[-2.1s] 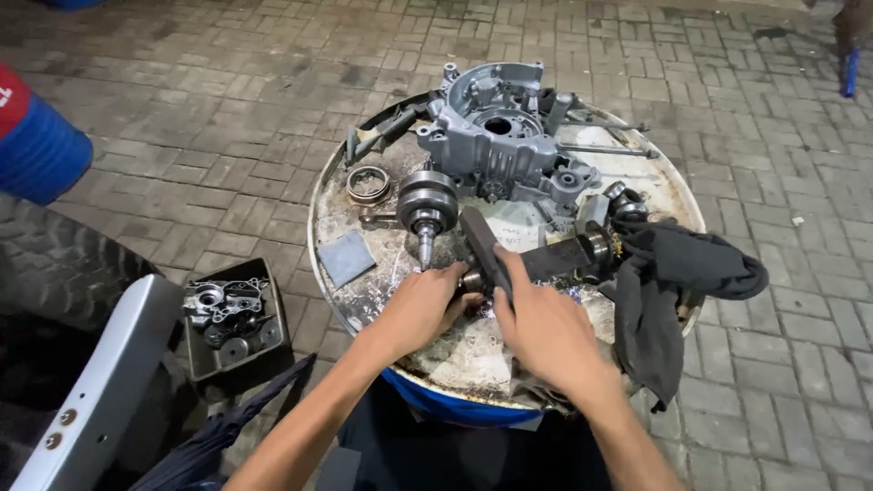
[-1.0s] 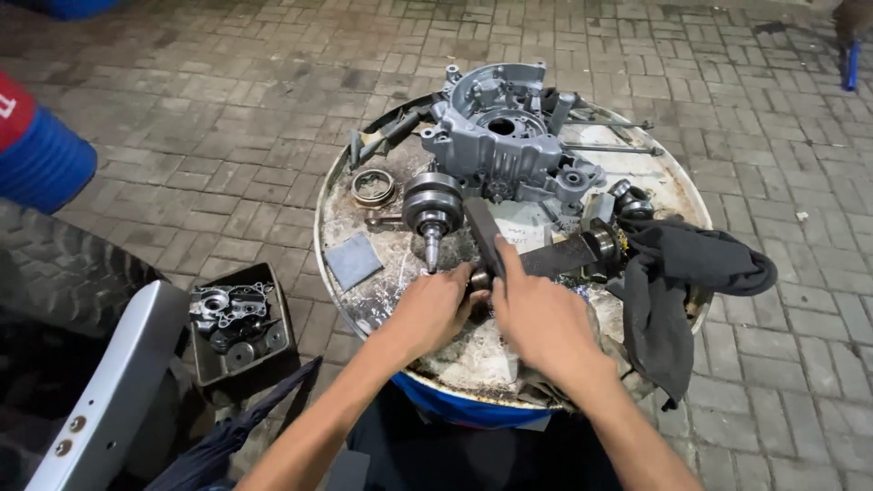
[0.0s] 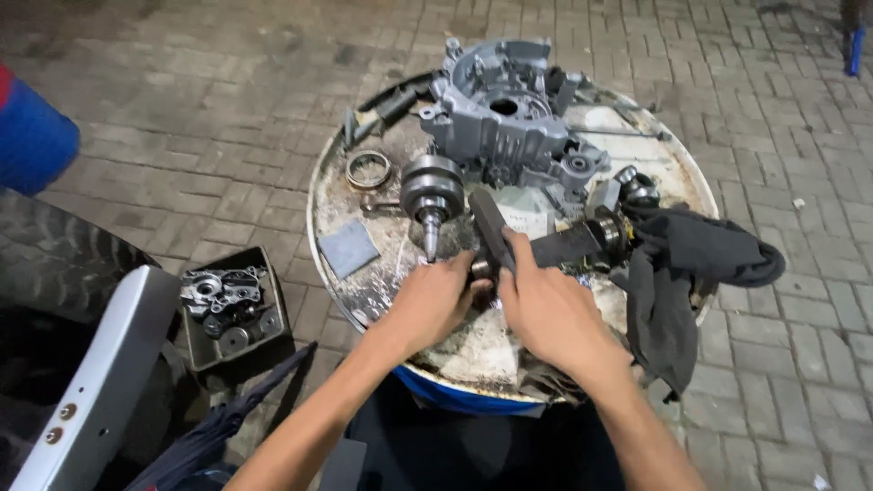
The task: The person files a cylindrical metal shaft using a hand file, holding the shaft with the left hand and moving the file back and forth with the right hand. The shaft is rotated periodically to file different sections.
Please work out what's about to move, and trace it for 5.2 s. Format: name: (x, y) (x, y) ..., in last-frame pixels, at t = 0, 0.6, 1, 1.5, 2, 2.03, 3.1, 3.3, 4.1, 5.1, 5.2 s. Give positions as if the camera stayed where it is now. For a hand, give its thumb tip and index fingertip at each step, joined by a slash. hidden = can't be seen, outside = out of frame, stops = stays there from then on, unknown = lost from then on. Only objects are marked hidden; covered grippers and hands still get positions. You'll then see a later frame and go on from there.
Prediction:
dark hand file (wire-brush-like tool): (496, 241) (504, 246) (616, 257) (532, 269) (515, 270) (518, 277) (528, 285) (517, 267) (515, 268) (515, 273) (504, 258)
right hand: (508, 276)/(503, 245) (511, 273)/(508, 258) (632, 279)/(620, 231) (553, 306)/(545, 258) (530, 296)/(519, 253) (532, 303)/(520, 258) (536, 318)/(529, 269) (530, 302)/(524, 265) (527, 309)/(523, 263) (521, 318)/(514, 257) (506, 302)/(503, 243)

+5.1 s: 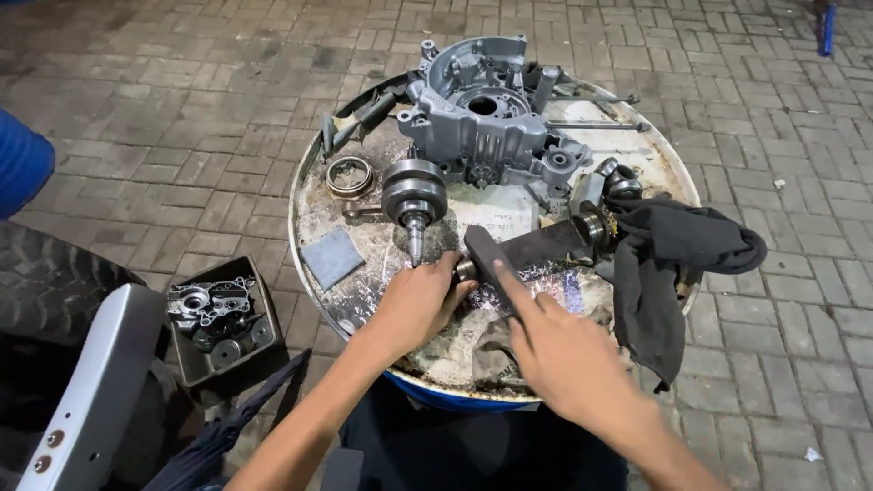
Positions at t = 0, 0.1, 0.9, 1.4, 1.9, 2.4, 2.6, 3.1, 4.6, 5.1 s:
dark hand file (wire-brush-like tool): (499, 274) (487, 259) (487, 259) (487, 257) (486, 254) (485, 247) (503, 278) (513, 283) (495, 269) (494, 266)
right hand: (507, 320)/(497, 258) (492, 304)/(486, 244) (501, 304)/(491, 257) (500, 304)/(487, 255) (501, 299)/(490, 253) (497, 289)/(486, 242) (516, 320)/(510, 266) (538, 328)/(516, 287) (505, 309)/(499, 249) (512, 310)/(499, 266)

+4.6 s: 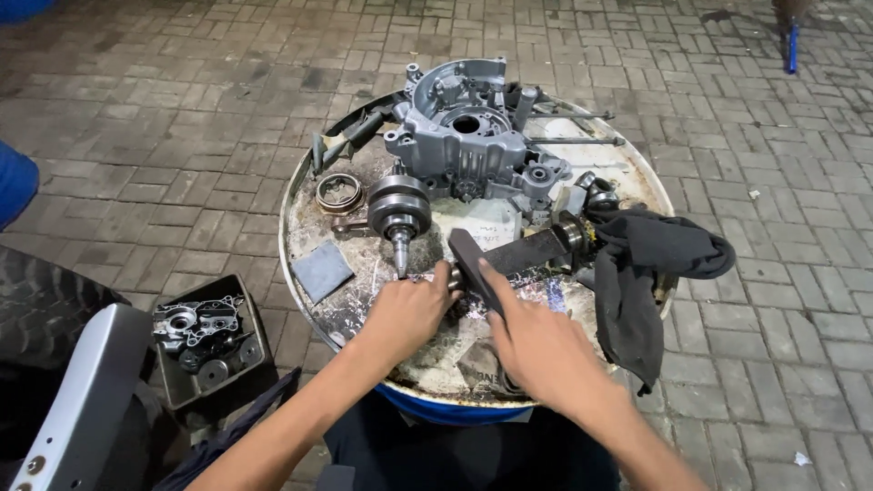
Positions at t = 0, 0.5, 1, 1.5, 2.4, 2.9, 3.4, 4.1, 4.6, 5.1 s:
dark hand file (wire-brush-like tool): (480, 278) (479, 276) (477, 280) (474, 270) (466, 265) (465, 266) (470, 265) (479, 271) (468, 255) (467, 258)
left hand: (458, 298)/(440, 271) (454, 302)/(440, 280) (451, 301)/(437, 276) (452, 300)/(439, 281) (443, 300)/(440, 276) (452, 299)/(438, 282) (453, 300)/(438, 282) (458, 302)/(439, 286) stops
right hand: (490, 316)/(483, 260) (497, 317)/(484, 276) (488, 323)/(479, 280) (487, 316)/(475, 274) (473, 299)/(470, 253) (478, 308)/(466, 269) (483, 309)/(472, 269) (496, 314)/(483, 277) (476, 297)/(466, 260) (475, 300)/(468, 266)

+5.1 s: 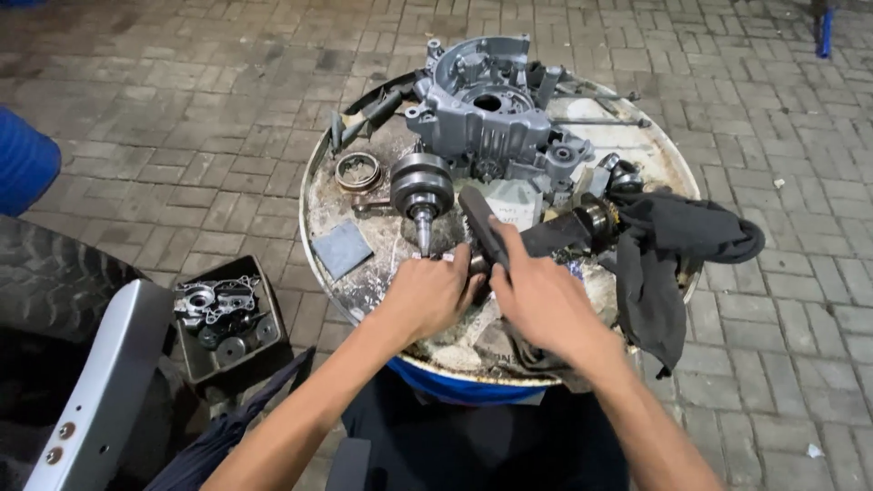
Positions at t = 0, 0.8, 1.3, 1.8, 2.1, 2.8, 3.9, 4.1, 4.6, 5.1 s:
dark hand file (wire-brush-like tool): (488, 236) (521, 281) (519, 275) (507, 256) (533, 289) (639, 173) (539, 271) (502, 260) (506, 266) (510, 268)
dirty beige rag: (521, 351) (521, 351) (521, 351) (521, 351) (521, 351) (592, 285) (604, 155) stops
right hand: (496, 277)/(489, 244) (541, 331)/(527, 291) (537, 319)/(524, 283) (515, 297)/(506, 255) (547, 331)/(535, 281) (641, 243)/(633, 236) (559, 304)/(539, 251) (512, 297)/(505, 242) (523, 304)/(507, 253) (524, 298)/(517, 244)

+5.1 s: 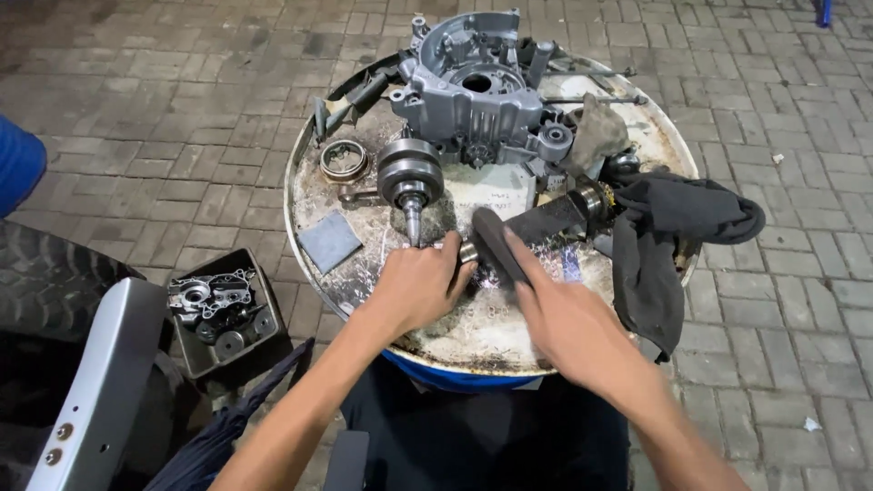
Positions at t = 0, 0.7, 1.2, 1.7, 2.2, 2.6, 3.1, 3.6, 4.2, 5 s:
dark hand file (wire-brush-like tool): (503, 256) (484, 226) (484, 227) (483, 227) (482, 229) (513, 266) (511, 269) (504, 254) (513, 262) (476, 211)
right hand: (518, 288)/(510, 231) (500, 261)/(485, 214) (503, 261)/(487, 218) (498, 257)/(483, 211) (499, 261)/(485, 216) (522, 307)/(518, 242) (520, 310)/(520, 244) (512, 295)/(512, 231) (530, 306)/(516, 252) (490, 242)/(485, 199)

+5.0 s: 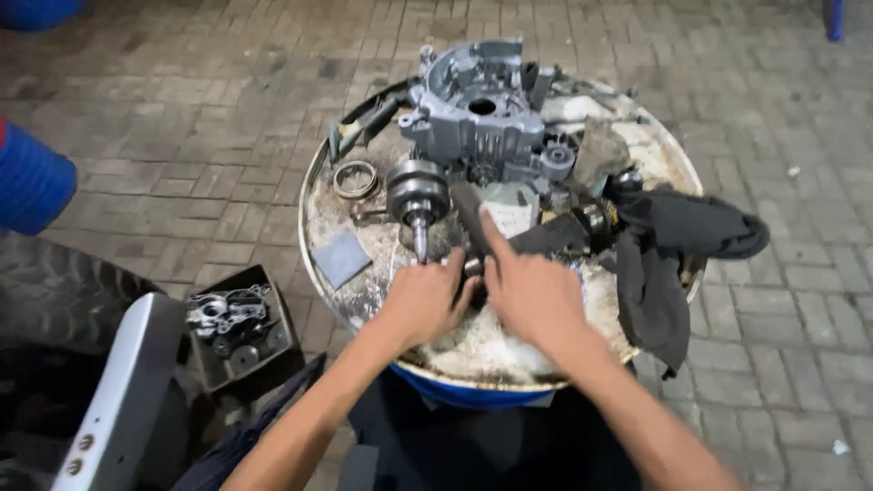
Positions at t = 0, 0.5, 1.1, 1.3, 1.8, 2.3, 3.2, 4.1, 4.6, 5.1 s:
dark hand file (wire-brush-like tool): (476, 230) (478, 239) (474, 238) (492, 259) (493, 260) (491, 259) (478, 240) (502, 266) (508, 270) (510, 276)
right hand: (491, 260)/(485, 218) (492, 275)/(481, 227) (490, 274)/(476, 226) (508, 302)/(495, 250) (502, 296)/(502, 236) (501, 296)/(498, 234) (492, 269)/(483, 226) (512, 299)/(509, 240) (528, 308)/(517, 264) (527, 313)/(515, 266)

